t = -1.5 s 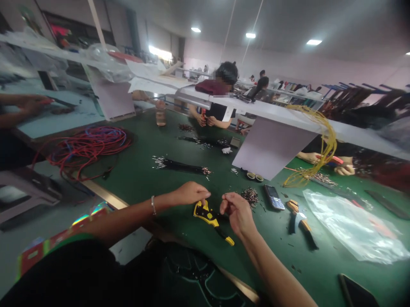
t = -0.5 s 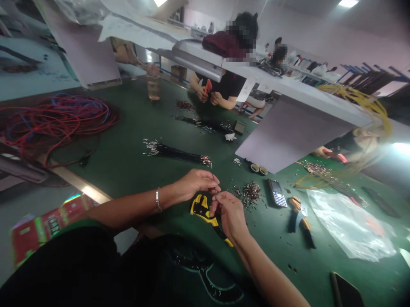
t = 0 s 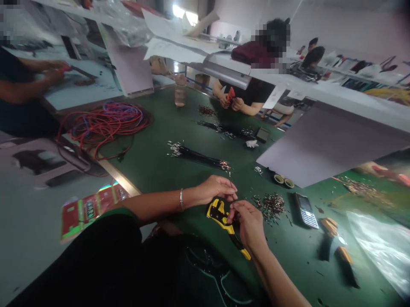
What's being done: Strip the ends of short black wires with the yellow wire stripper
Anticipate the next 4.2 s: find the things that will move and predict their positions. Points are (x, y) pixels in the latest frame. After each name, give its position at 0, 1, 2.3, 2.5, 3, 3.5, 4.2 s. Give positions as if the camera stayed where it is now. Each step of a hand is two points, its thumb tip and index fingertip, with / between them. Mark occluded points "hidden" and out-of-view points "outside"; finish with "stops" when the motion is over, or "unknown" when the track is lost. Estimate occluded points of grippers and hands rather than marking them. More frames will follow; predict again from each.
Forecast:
yellow and black wire stripper: (227, 223) (227, 223) (256, 220) (264, 220) (264, 224) (256, 223) (258, 224)
short black wire: (231, 191) (232, 189) (224, 170) (230, 169) (240, 177) (239, 179) (238, 182)
left hand: (240, 193)/(236, 192) (234, 188)/(236, 189) (227, 170)/(230, 171) (233, 169)/(236, 169) (241, 175)/(242, 175) (242, 184)/(244, 180) (243, 185)/(242, 183)
right hand: (234, 204)/(233, 208) (234, 207)/(230, 213) (260, 226)/(250, 217) (264, 234)/(253, 214) (252, 240)/(248, 218) (247, 239)/(243, 219) (246, 240)/(242, 219)

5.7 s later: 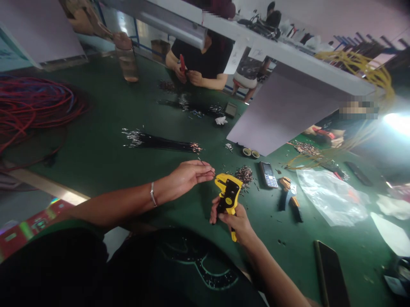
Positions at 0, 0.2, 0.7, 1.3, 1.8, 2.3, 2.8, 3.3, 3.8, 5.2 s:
yellow and black wire stripper: (230, 203) (230, 203) (229, 203) (224, 204) (220, 209) (226, 205) (227, 205) (224, 204) (225, 202) (221, 199)
left hand: (212, 169)/(209, 167) (212, 169)/(210, 167) (211, 165)/(211, 167) (209, 162)/(213, 161) (208, 166)/(211, 166) (208, 167)/(210, 167) (208, 170)/(210, 170) (208, 173)/(210, 170) (207, 174)/(210, 169) (204, 172)/(209, 169)
right hand: (218, 216)/(215, 203) (218, 216)/(216, 204) (218, 215)/(218, 208) (212, 214)/(215, 210) (208, 221)/(212, 216) (215, 221)/(216, 214) (216, 221)/(216, 214) (218, 220)/(217, 211) (218, 217)/(217, 208) (219, 214)/(216, 206)

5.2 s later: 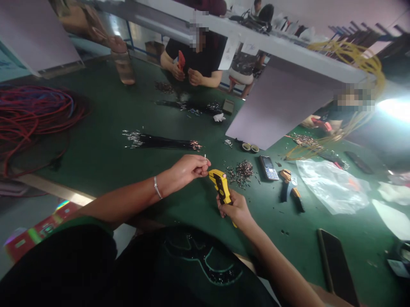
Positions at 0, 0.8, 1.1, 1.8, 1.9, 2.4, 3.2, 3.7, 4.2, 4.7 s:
yellow and black wire stripper: (224, 193) (217, 184) (214, 180) (212, 207) (206, 207) (200, 205) stops
short black wire: (206, 164) (201, 157) (198, 157) (192, 146) (196, 147) (209, 166) (219, 163) (215, 165) (213, 167) (208, 155)
left hand: (206, 167)/(210, 164) (202, 161)/(203, 159) (202, 158)/(203, 158) (196, 147)/(197, 147) (198, 147)/(199, 148) (211, 164)/(215, 166) (217, 164)/(220, 162) (220, 171)/(218, 170) (218, 172)/(218, 171) (212, 158)/(210, 156)
right hand: (222, 207)/(219, 200) (214, 198)/(214, 193) (214, 194)/(213, 189) (214, 216)/(213, 204) (207, 216)/(209, 203) (209, 187)/(209, 182) (221, 184)/(220, 184) (225, 185)/(222, 185) (222, 188)/(218, 191) (255, 192)/(256, 195)

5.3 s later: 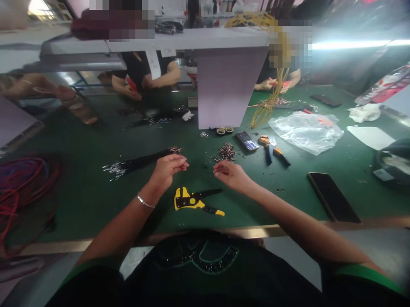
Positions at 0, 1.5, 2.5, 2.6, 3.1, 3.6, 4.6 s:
yellow and black wire stripper: (196, 202) (214, 182) (212, 185) (212, 185) (212, 185) (212, 184) (205, 184)
short black wire: (181, 160) (178, 159) (187, 168) (187, 169) (186, 168) (184, 168) (182, 167)
right hand: (216, 174)/(214, 171) (215, 196)/(204, 184) (211, 201)/(200, 184) (211, 202)/(200, 184) (213, 201)/(200, 185) (208, 199)/(199, 186) (195, 194)/(200, 190)

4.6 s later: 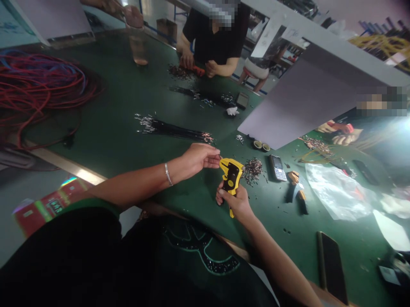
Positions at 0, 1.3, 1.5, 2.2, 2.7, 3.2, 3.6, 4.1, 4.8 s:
yellow and black wire stripper: (231, 185) (230, 182) (229, 183) (235, 187) (233, 190) (229, 188) (234, 192) (233, 188) (239, 185)
short black wire: (219, 157) (218, 152) (219, 148) (220, 149) (221, 152) (217, 153) (219, 154) (216, 152) (215, 141)
left hand: (221, 152)/(219, 153) (220, 148)/(220, 148) (220, 147)/(222, 144) (220, 150)/(223, 150) (219, 156)/(222, 154) (219, 156)/(220, 155) (218, 156)/(220, 154) (218, 155)/(220, 153) (217, 142)/(219, 141)
right hand: (219, 190)/(222, 188) (218, 190)/(222, 187) (218, 191)/(222, 187) (222, 195)/(223, 193) (220, 199)/(223, 196) (221, 198)/(224, 193) (222, 203)/(223, 196) (222, 200)/(224, 193) (228, 195)/(228, 186)

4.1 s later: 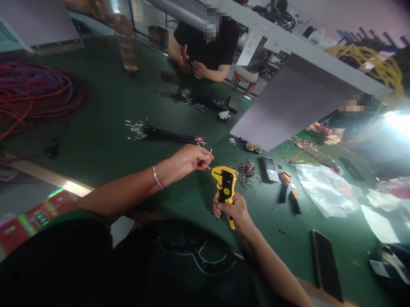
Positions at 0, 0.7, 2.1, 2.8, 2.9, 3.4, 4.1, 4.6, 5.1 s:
yellow and black wire stripper: (227, 194) (234, 190) (205, 205) stops
short black wire: (210, 158) (209, 147) (221, 162) (224, 172) (227, 175) (218, 155) (217, 155) (221, 164) (223, 165)
left hand: (212, 161)/(214, 159) (210, 148)/(212, 147) (223, 160)/(225, 161) (224, 175)/(225, 172) (226, 178)/(226, 176) (219, 156)/(221, 156) (218, 157)/(221, 154) (222, 161)/(223, 160) (224, 174)/(222, 172)
right hand: (218, 207)/(219, 199) (224, 201)/(224, 192) (220, 179)/(219, 179) (225, 183)/(220, 185) (234, 178)/(229, 180) (246, 170)/(242, 164) (237, 173)/(234, 169) (220, 180)/(220, 182) (225, 182)/(225, 187)

